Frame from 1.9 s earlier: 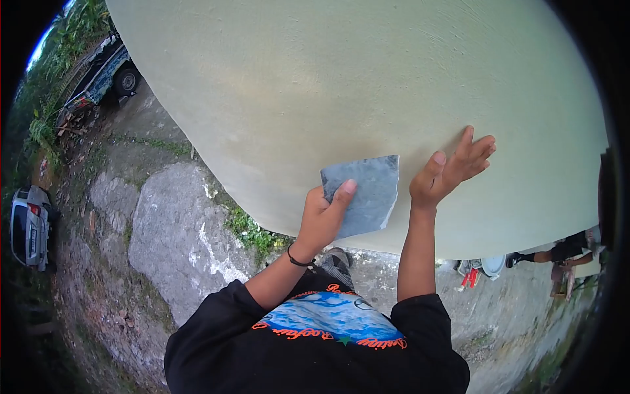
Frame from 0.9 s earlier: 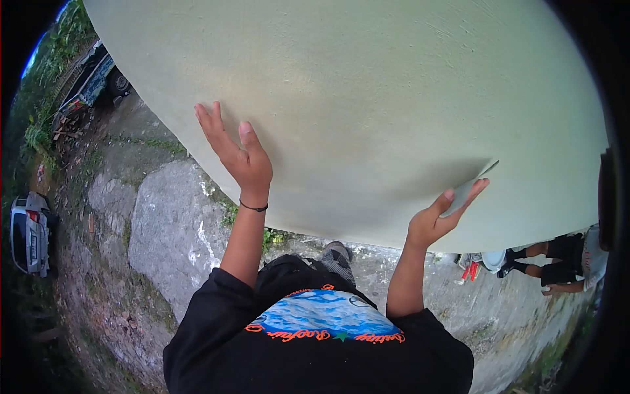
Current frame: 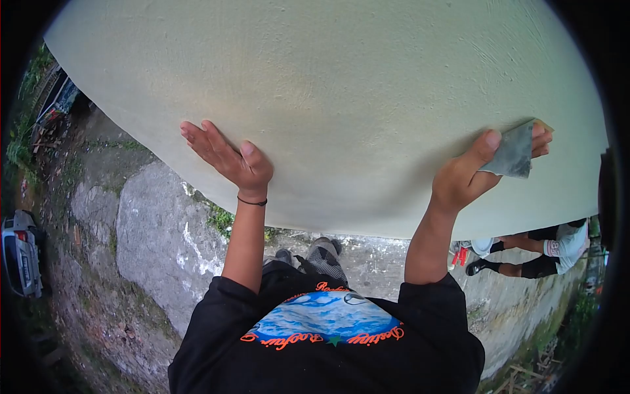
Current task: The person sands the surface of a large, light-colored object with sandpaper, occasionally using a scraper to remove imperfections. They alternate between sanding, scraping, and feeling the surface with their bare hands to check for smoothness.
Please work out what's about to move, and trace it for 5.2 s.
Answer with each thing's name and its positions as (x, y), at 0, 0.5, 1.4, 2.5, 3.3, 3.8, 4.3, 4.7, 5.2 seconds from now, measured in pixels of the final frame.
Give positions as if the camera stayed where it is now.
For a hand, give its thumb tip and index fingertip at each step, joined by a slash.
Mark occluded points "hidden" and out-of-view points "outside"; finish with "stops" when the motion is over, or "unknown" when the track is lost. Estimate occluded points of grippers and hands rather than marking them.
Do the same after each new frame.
folded tan and gray sandpaper: (513, 150) (517, 143) (577, 211) (482, 161) (527, 172) (473, 170) (458, 183) (500, 180) (437, 179)
right hand: (491, 136)/(540, 133) (494, 125)/(545, 123) (582, 202)/(573, 199) (468, 145)/(504, 142) (512, 152)/(533, 159) (452, 160)/(501, 157) (449, 171)/(493, 174) (480, 157)/(512, 166) (415, 164)/(466, 163)

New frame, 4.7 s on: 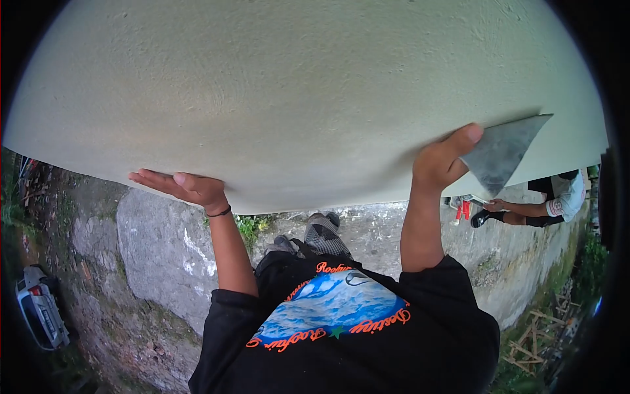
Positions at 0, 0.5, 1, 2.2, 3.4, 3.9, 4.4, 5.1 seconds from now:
folded tan and gray sandpaper: (502, 151) (424, 160) (396, 158) (542, 132) (431, 159) (463, 163) (498, 163) (272, 227)
left hand: (180, 173)/(142, 169) (177, 177)/(140, 173) (177, 179)/(140, 175) (180, 177)/(142, 174) (186, 161)/(150, 156) (184, 171)/(147, 165) (183, 174)/(145, 171) (214, 197)/(191, 178)
right hand: (476, 126)/(514, 130) (395, 144)/(460, 137) (355, 154)/(406, 138) (502, 104)/(479, 102) (412, 150)/(449, 138) (446, 147)/(470, 137) (471, 145)/(474, 134) (281, 241)/(271, 219)

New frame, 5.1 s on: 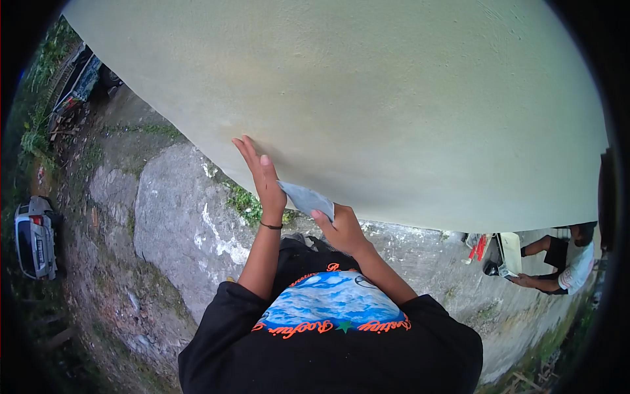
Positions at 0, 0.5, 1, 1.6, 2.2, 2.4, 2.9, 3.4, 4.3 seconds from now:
folded tan and gray sandpaper: (309, 201) (323, 200) (215, 167) (150, 81) (141, 65) (158, 65) (157, 67) (161, 93) (163, 93)
left hand: (266, 156)/(245, 137) (315, 204)/(325, 202) (235, 173)/(231, 160) (183, 79)/(142, 71) (171, 68)/(136, 53) (186, 75)/(154, 50) (187, 70)/(156, 47) (183, 93)/(155, 80) (180, 104)/(159, 90)
right hand: (314, 216)/(310, 194) (338, 198)/(330, 196) (457, 168)/(484, 151) (440, 149)/(477, 143) (441, 150)/(477, 144) unknown

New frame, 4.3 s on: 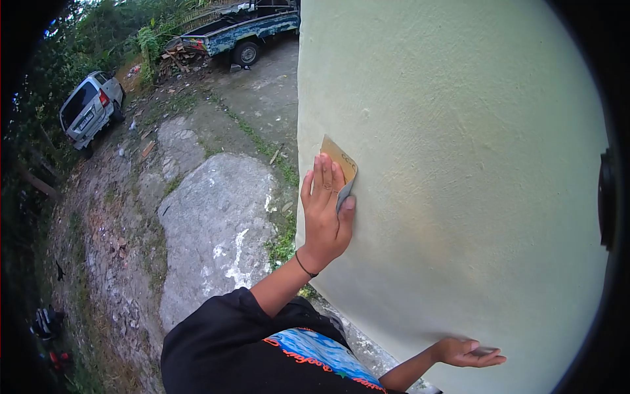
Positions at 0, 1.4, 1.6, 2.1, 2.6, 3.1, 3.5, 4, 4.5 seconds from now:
folded tan and gray sandpaper: (339, 171) (306, 150) (308, 165) (306, 149) (302, 99) (314, 156) (319, 223) (337, 201) (380, 166)
left hand: (347, 198)/(335, 163) (321, 171)/(307, 144) (321, 186)/(310, 160) (320, 169)/(306, 143) (323, 131)/(309, 108) (329, 179)/(318, 149) (330, 236)/(320, 213) (349, 225)/(341, 194) (391, 203)/(383, 156)

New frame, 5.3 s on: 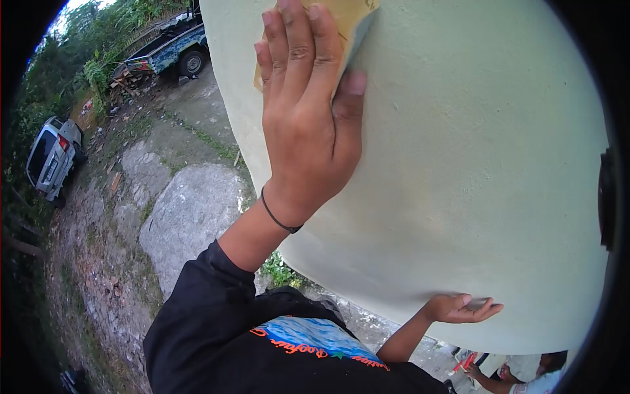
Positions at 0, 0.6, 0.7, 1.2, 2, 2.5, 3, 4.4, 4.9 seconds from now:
folded tan and gray sandpaper: (317, 30) (301, 44) (326, 83) (292, 20) (366, 231) (346, 193) (326, 159) (318, 190) (321, 230)
left hand: (357, 76)/(329, 18) (335, 89)/(308, 34) (349, 134)/(335, 75) (341, 99)/(321, 29) (374, 244)/(381, 221) (356, 212)/(355, 183) (349, 184)/(337, 148) (336, 208)/(322, 177) (332, 240)/(322, 217)

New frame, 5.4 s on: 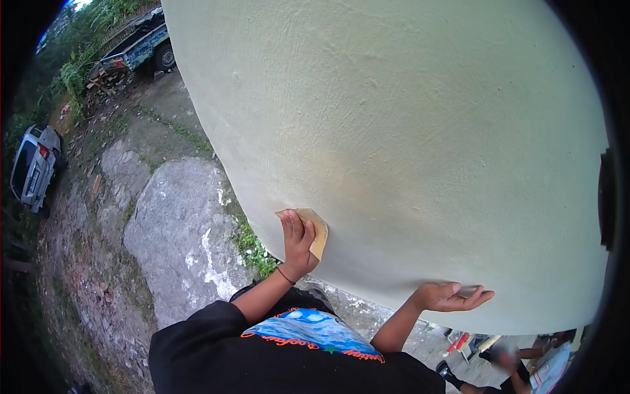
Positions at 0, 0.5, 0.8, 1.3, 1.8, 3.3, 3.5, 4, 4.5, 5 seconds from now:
folded tan and gray sandpaper: (306, 230) (298, 195) (290, 168) (323, 230) (338, 227) (308, 50) (340, 219) (356, 152) (308, 51) (272, 45)
left hand: (317, 233)/(309, 214) (316, 208)/(300, 180) (311, 189)/(294, 152) (333, 239)/(330, 214) (344, 239)/(349, 216) (338, 97)/(316, 26) (345, 232)/(355, 213) (368, 177)/(379, 132) (356, 97)/(342, 30) (313, 92)/(292, 31)

